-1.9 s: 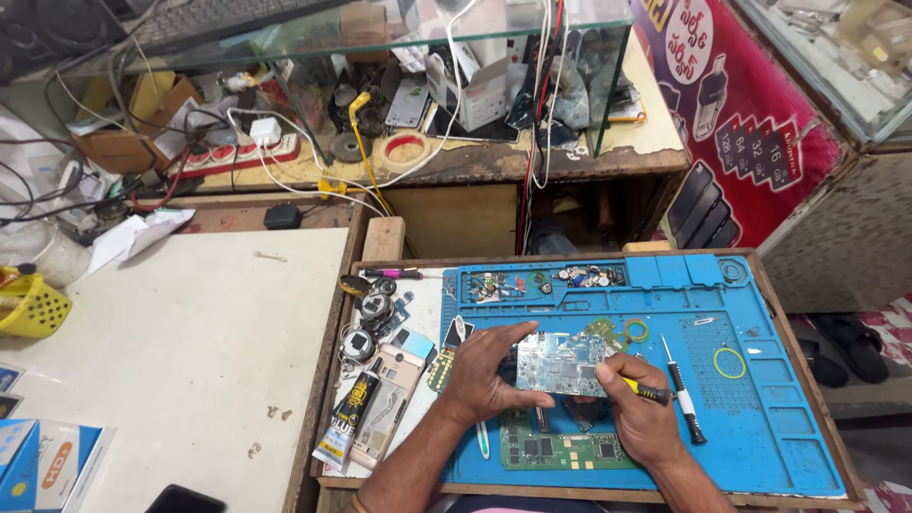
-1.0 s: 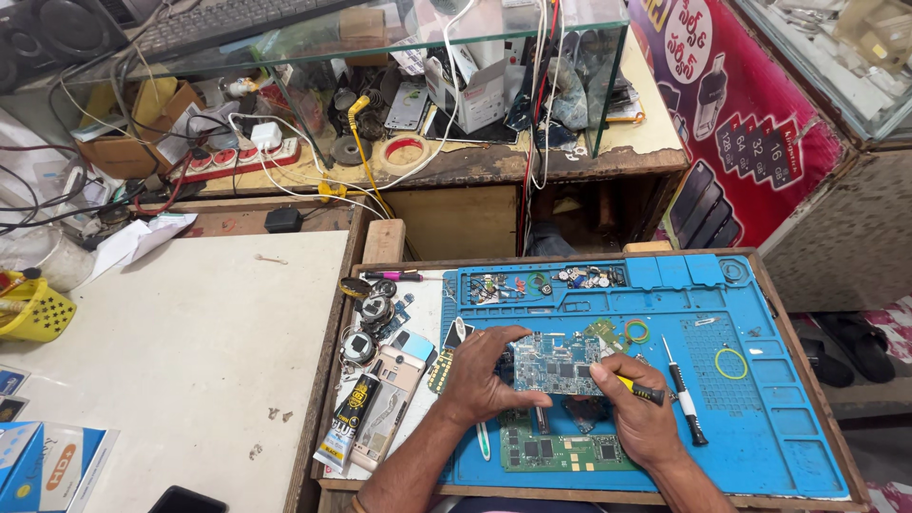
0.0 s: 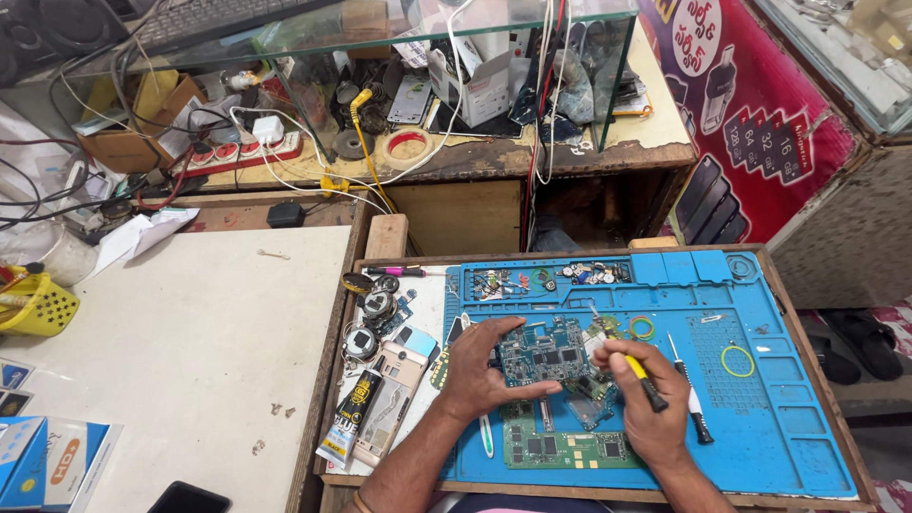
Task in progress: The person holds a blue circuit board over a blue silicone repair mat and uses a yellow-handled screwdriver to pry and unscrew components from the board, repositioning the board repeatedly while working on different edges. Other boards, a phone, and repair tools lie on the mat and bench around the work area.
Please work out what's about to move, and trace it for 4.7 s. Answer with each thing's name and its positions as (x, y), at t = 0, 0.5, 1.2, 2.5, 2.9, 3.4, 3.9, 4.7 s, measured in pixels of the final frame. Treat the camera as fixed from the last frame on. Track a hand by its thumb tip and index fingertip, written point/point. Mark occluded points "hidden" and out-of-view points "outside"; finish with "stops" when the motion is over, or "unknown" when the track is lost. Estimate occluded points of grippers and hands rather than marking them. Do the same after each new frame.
blue circuit board: (543, 351) (533, 337) (541, 345) (532, 347) (531, 346) (555, 376) (566, 372) (576, 372)
yellow-handled screwdriver: (631, 362) (636, 369) (638, 372) (656, 359) (627, 369) (613, 374) (624, 372) (635, 376)
left hand: (554, 396)/(522, 322) (548, 380)/(510, 305) (553, 387)/(519, 313) (535, 387)/(518, 318) (531, 387)/(523, 320) (555, 421)/(550, 344) (558, 417)/(555, 333) (553, 409)/(553, 331)
right hand: (617, 362)/(608, 347) (627, 371)/(623, 348) (631, 373)/(624, 352) (665, 355)/(645, 346) (600, 394)/(611, 339) (579, 428)/(589, 347) (586, 420)/(605, 345) (587, 426)/(616, 347)

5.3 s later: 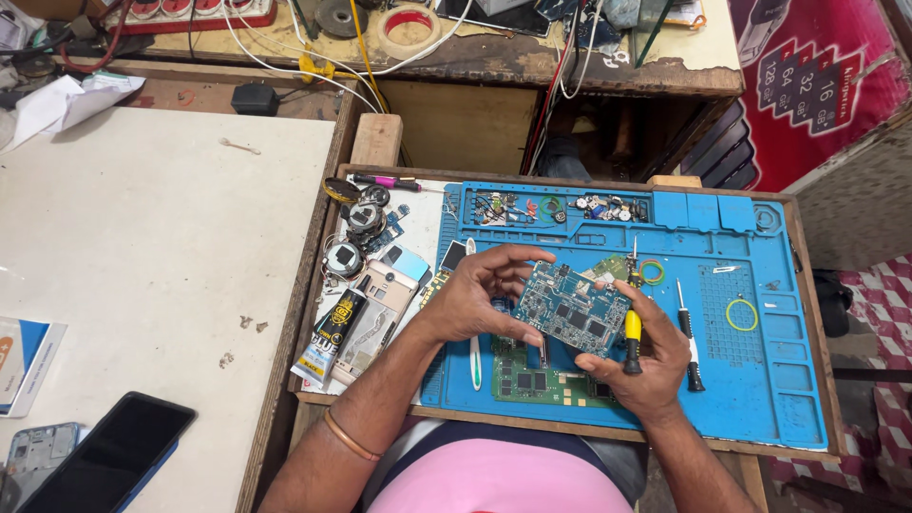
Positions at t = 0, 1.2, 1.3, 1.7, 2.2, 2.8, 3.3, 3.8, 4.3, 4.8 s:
blue circuit board: (571, 308) (562, 306) (563, 306) (563, 311) (528, 247) (533, 253) (532, 252) (523, 247) stops
yellow-handled screwdriver: (633, 316) (631, 317) (631, 318) (632, 320) (646, 338) (637, 334) (640, 327) (615, 326) stops
left hand: (534, 345)/(550, 262) (537, 346)/(549, 261) (540, 345)/(550, 260) (546, 361)/(561, 263) (540, 289)/(514, 212) (542, 293)/(519, 213) (540, 293)/(518, 214) (538, 289)/(506, 217) stops
right hand: (577, 362)/(620, 286) (568, 364)/(621, 287) (571, 358)/(620, 288) (575, 359)/(620, 289) (622, 333)/(624, 301) (622, 334)/(631, 314) (631, 329)/(634, 309) (603, 338)/(610, 314) (593, 334)/(597, 311) (598, 333)/(601, 310)

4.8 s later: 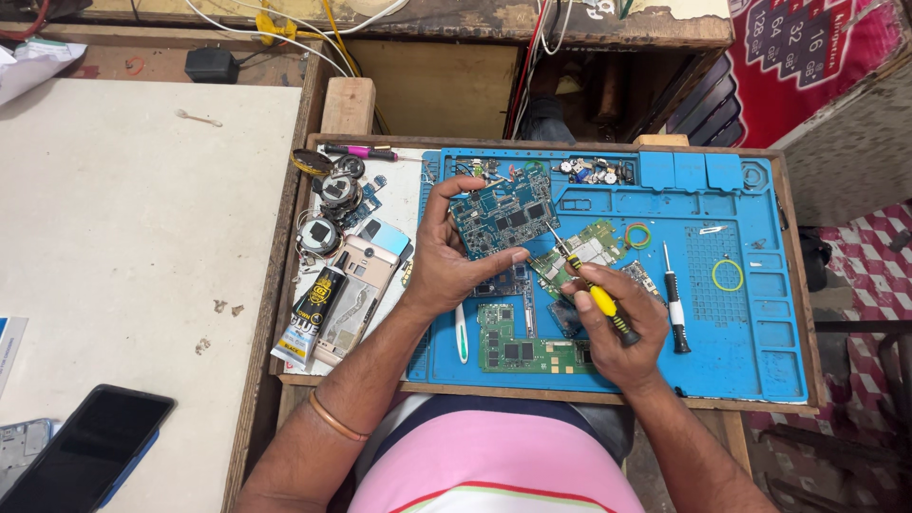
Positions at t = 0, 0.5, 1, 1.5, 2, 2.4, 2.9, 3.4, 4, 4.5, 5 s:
blue circuit board: (503, 212) (507, 217) (505, 213) (509, 235) (511, 238) (512, 238) (514, 238) (508, 227) (510, 232) stops
yellow-handled screwdriver: (593, 288) (601, 286) (605, 289) stops
left hand: (521, 255)/(485, 184) (521, 257)/(493, 187) (510, 244)/(493, 169) (500, 249)/(510, 185) (499, 265)/(511, 189) (500, 265)/(512, 190) (512, 281)/(510, 191) (516, 278)/(492, 193) (520, 283)/(496, 196) stops
right hand: (581, 296)/(584, 272) (591, 291)/(588, 269) (598, 292)/(593, 271) (611, 300)/(596, 282) (616, 294)/(601, 281) (620, 293)/(604, 281) (615, 287)/(601, 275) (613, 288)/(600, 274) (617, 290)/(602, 274) (613, 292)/(598, 279) (611, 294)/(595, 281)

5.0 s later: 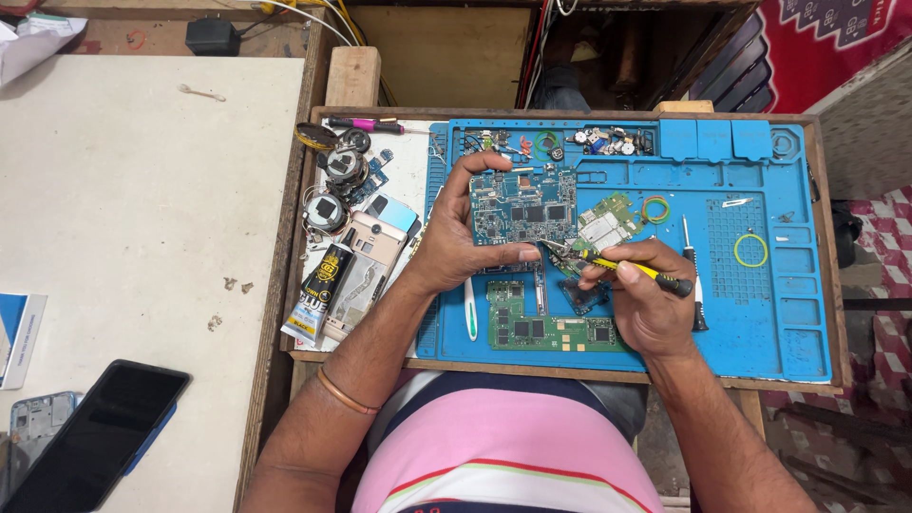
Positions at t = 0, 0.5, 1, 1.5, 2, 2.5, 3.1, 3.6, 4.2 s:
yellow-handled screwdriver: (621, 265) (620, 265) (623, 259) (632, 254) (648, 245) (648, 249) (639, 254) stops
left hand: (533, 257)/(509, 167) (533, 261)/(511, 171) (534, 261)/(512, 172) (533, 257)/(509, 169) (530, 253)/(506, 166) (530, 253)/(514, 163) (516, 245)/(509, 154) stops
right hand: (625, 268)/(609, 255) (624, 268)/(609, 252) (630, 261)/(615, 246) (639, 254)/(625, 242) (660, 240)/(641, 231) (659, 248)/(643, 234) (650, 255)/(633, 239) (650, 257)/(632, 246) (648, 258)/(629, 246)

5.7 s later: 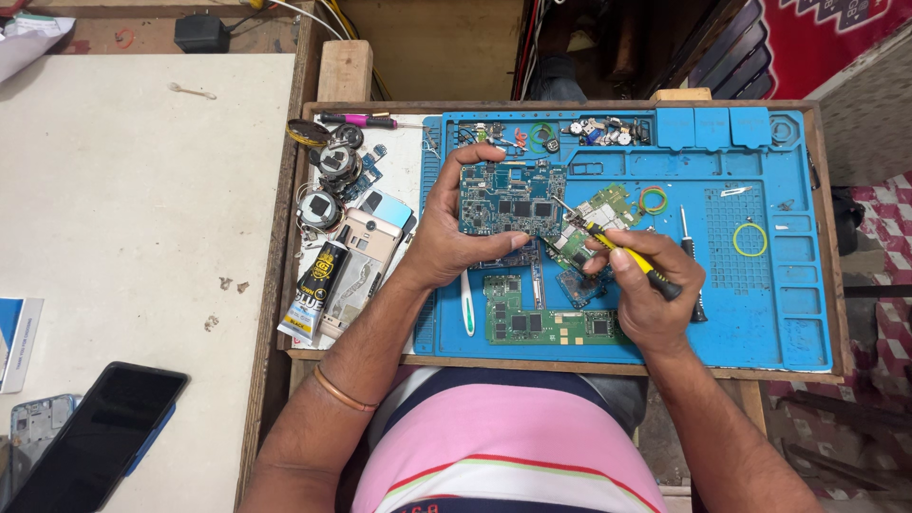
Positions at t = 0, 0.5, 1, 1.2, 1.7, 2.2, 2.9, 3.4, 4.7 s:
yellow-handled screwdriver: (620, 249) (620, 249) (626, 246) (623, 249) (610, 266) (601, 274) (607, 270) (614, 264) (621, 266)
left hand: (521, 242)/(501, 157) (520, 244)/(500, 160) (519, 249)/(503, 163) (519, 248)/(501, 163) (517, 252)/(494, 169) (519, 254)/(495, 173) (516, 254)/(491, 173) (517, 255)/(495, 173) (525, 254)/(501, 175)
right hand: (616, 254)/(612, 234) (616, 254)/(610, 237) (627, 248)/(617, 233) (621, 252)/(614, 236) (601, 273)/(602, 253) (592, 280)/(593, 261) (597, 277)/(596, 258) (607, 271)/(604, 253) (616, 266)/(607, 251)

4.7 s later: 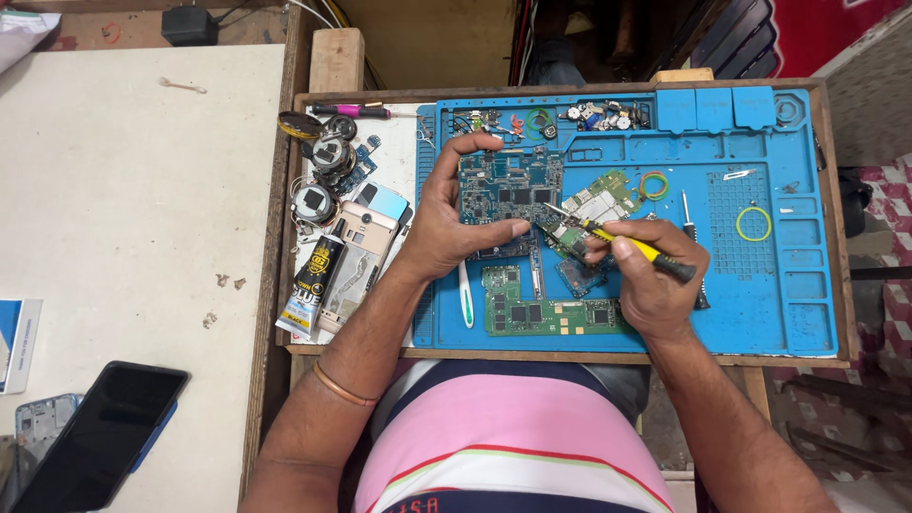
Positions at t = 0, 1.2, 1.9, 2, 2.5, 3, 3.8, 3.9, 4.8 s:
blue circuit board: (510, 187) (529, 200) stops
yellow-handled screwdriver: (624, 242) (610, 247) (600, 255) (599, 257) (595, 261) (595, 259) (585, 265) (581, 267) (594, 265)
left hand: (523, 230)/(498, 146) (534, 244)/(523, 153) (535, 247)/(520, 156) (534, 248)/(520, 157) (537, 250)/(517, 160) (536, 247)/(514, 164) stops
right hand: (618, 241)/(609, 227) (601, 249)/(598, 228) (587, 256)/(589, 236) (587, 258)/(589, 238) (584, 262)/(587, 242) (584, 261)/(586, 241) (570, 264)/(576, 249) (567, 268)/(573, 253) (579, 265)/(586, 246)

